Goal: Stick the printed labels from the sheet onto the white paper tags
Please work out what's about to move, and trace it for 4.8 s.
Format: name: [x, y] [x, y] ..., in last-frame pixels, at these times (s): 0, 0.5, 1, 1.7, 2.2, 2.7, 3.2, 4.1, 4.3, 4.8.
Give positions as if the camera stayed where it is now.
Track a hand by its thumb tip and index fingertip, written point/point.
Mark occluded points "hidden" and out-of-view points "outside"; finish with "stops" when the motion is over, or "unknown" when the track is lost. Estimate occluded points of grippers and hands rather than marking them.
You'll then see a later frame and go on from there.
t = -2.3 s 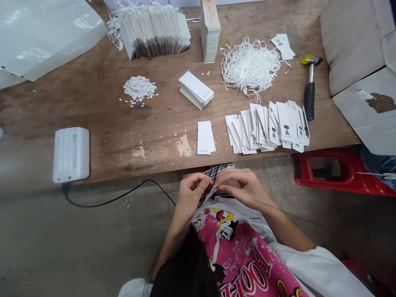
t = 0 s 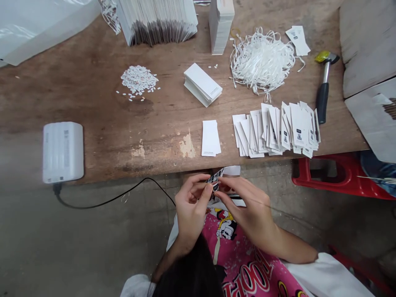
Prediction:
sheet of printed labels: [218, 180] [217, 179] [212, 176] [212, 174] [213, 174] [207, 175] [211, 187] [223, 197] [226, 201] [188, 251]
white paper tag: [210, 138] [210, 138] [210, 138] [210, 138] [210, 138] [210, 138] [208, 136] [267, 129] [299, 125] [299, 127]
small black printed label: [215, 187] [216, 189] [210, 147] [209, 145] [210, 146] [208, 144] [209, 145] [292, 143] [313, 139] hidden
left hand: [213, 184]/[208, 178] [212, 185]/[207, 177] [197, 172]/[210, 155] [197, 172]/[209, 155] [199, 171]/[209, 152] [198, 167]/[197, 149] [197, 185]/[194, 170] [204, 212]/[205, 199] [206, 217]/[211, 212] outside
right hand: [218, 193]/[216, 183] [221, 194]/[218, 195] [211, 143]/[211, 145] [210, 143]/[211, 145] [210, 142]/[211, 144] [210, 157]/[209, 145] [215, 155]/[205, 146] [296, 153]/[288, 143] [315, 152]/[308, 144] [333, 198]/[293, 195]

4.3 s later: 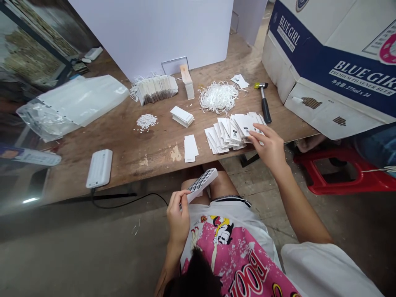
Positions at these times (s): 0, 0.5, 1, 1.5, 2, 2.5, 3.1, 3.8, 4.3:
sheet of printed labels: [201, 184] [154, 177] [200, 185] [196, 187] [180, 197] [160, 194] [182, 222] [198, 231] [202, 242]
left hand: [185, 195]/[191, 194] [119, 211]/[134, 206] [198, 220]/[206, 222] [185, 210]/[164, 194] [162, 215]/[158, 206] [149, 224]/[143, 205] [167, 245]/[161, 220] [170, 236]/[175, 225] [171, 218]/[176, 210]
right hand: [250, 137]/[247, 134] [255, 159]/[242, 167] [217, 186]/[212, 179] [213, 202]/[207, 188] [206, 198]/[208, 196] [185, 197]/[185, 187] [210, 220]/[203, 204] [220, 222]/[217, 212] [214, 201]/[210, 193]

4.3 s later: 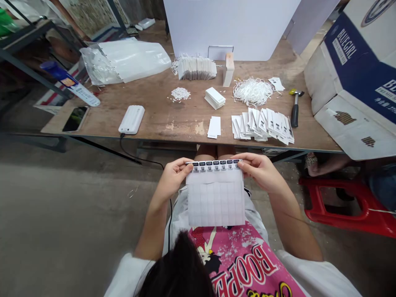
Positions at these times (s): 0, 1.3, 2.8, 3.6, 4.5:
sheet of printed labels: [215, 192] [216, 171] [218, 167] [212, 171] [210, 172]
left hand: [196, 164]/[196, 165] [214, 160]/[214, 164] [219, 157]/[220, 161] [216, 158]/[219, 162] [214, 155]/[216, 159]
right hand: [236, 162]/[230, 160] [227, 160]/[225, 166] [221, 155]/[219, 153] [220, 158]/[216, 155] [218, 153]/[213, 148]

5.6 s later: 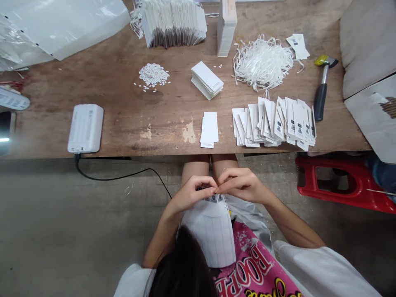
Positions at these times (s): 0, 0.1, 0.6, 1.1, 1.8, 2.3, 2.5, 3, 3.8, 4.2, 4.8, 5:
sheet of printed labels: [210, 227] [210, 228] [198, 202] [199, 200] [202, 199] [210, 201] [211, 202] [223, 196] [226, 230] [208, 193] stops
white paper tag: [209, 130] [209, 130] [209, 130] [209, 130] [209, 130] [221, 126] [288, 120] [290, 117] stops
small black printed label: hidden [217, 188] [207, 139] [206, 139] [243, 132] [279, 125] [296, 122] [292, 123] stops
small black printed label: hidden hidden hidden hidden hidden hidden hidden hidden hidden [227, 145] [207, 135] [207, 134]
left hand: [219, 190]/[215, 195] [216, 186]/[214, 191] [201, 168]/[205, 146] [201, 168]/[204, 145] [199, 167]/[201, 143] [199, 174]/[193, 148] [199, 175]/[194, 149] [221, 178]/[221, 173] [232, 192]/[227, 195] [204, 167]/[207, 144] [204, 165]/[205, 138] [203, 165]/[203, 138]
right hand: [222, 193]/[217, 196] [224, 190]/[222, 196] [210, 135]/[204, 137] [209, 136]/[203, 138] [209, 148]/[203, 139] [236, 134]/[226, 125] [301, 125]/[297, 111] [248, 168]/[242, 155] [232, 194]/[226, 196] [230, 142]/[224, 145] [209, 131]/[204, 135] [209, 132]/[204, 134]

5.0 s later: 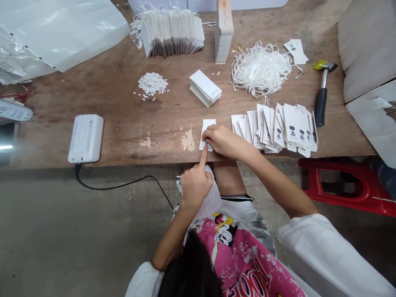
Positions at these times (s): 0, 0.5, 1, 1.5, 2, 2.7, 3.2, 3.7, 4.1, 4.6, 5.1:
sheet of printed labels: [209, 200] [213, 199] [215, 200] [217, 198] [230, 203] [227, 218] [222, 241] [209, 190] [208, 187] [209, 187] [207, 196]
white paper tag: [208, 134] [208, 134] [210, 144] [300, 125] stops
small black printed label: [207, 142] [207, 145] [207, 148] [307, 127] [304, 130] stops
small black printed label: hidden hidden hidden hidden hidden hidden hidden [216, 151] [202, 143] stops
left hand: [203, 173]/[202, 145] [204, 175]/[191, 152] [205, 179]/[192, 156] [208, 180]/[201, 157] [226, 184]/[225, 181] [229, 200]/[216, 182] [230, 213]/[219, 188] [203, 176]/[204, 152] [203, 173]/[204, 149] [203, 173]/[204, 149] [201, 174]/[200, 148]
right hand: [208, 139]/[203, 142] [208, 153]/[203, 147] [208, 160]/[205, 151] [308, 139]/[308, 128] [236, 184]/[228, 176] [232, 196]/[223, 197] [232, 208]/[222, 209] [219, 150]/[216, 150] [204, 142]/[199, 145] [205, 141]/[200, 144] [209, 139]/[198, 129]

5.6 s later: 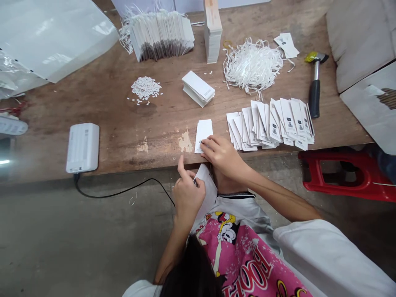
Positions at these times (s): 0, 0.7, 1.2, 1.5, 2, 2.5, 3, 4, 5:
sheet of printed labels: [207, 194] [218, 196] [239, 213] [229, 218] [234, 244] [227, 230] [207, 221] [204, 230] [217, 223]
white paper tag: [205, 134] [290, 117] stops
small black printed label: [230, 137] [294, 124] stops
left hand: [195, 179]/[180, 156] [213, 186]/[219, 184] [224, 193]/[225, 191] [231, 199]/[220, 181] [226, 207]/[222, 186] [223, 191]/[219, 174] [219, 188]/[218, 166] [220, 194]/[220, 175] [218, 197]/[210, 184]
right hand: [204, 153]/[199, 147] [290, 153]/[285, 139] [233, 185]/[232, 187] [231, 196]/[223, 195] [233, 207]/[227, 209] [223, 199]/[216, 195] [219, 197]/[217, 196] [223, 201]/[219, 205] [226, 200]/[223, 198]

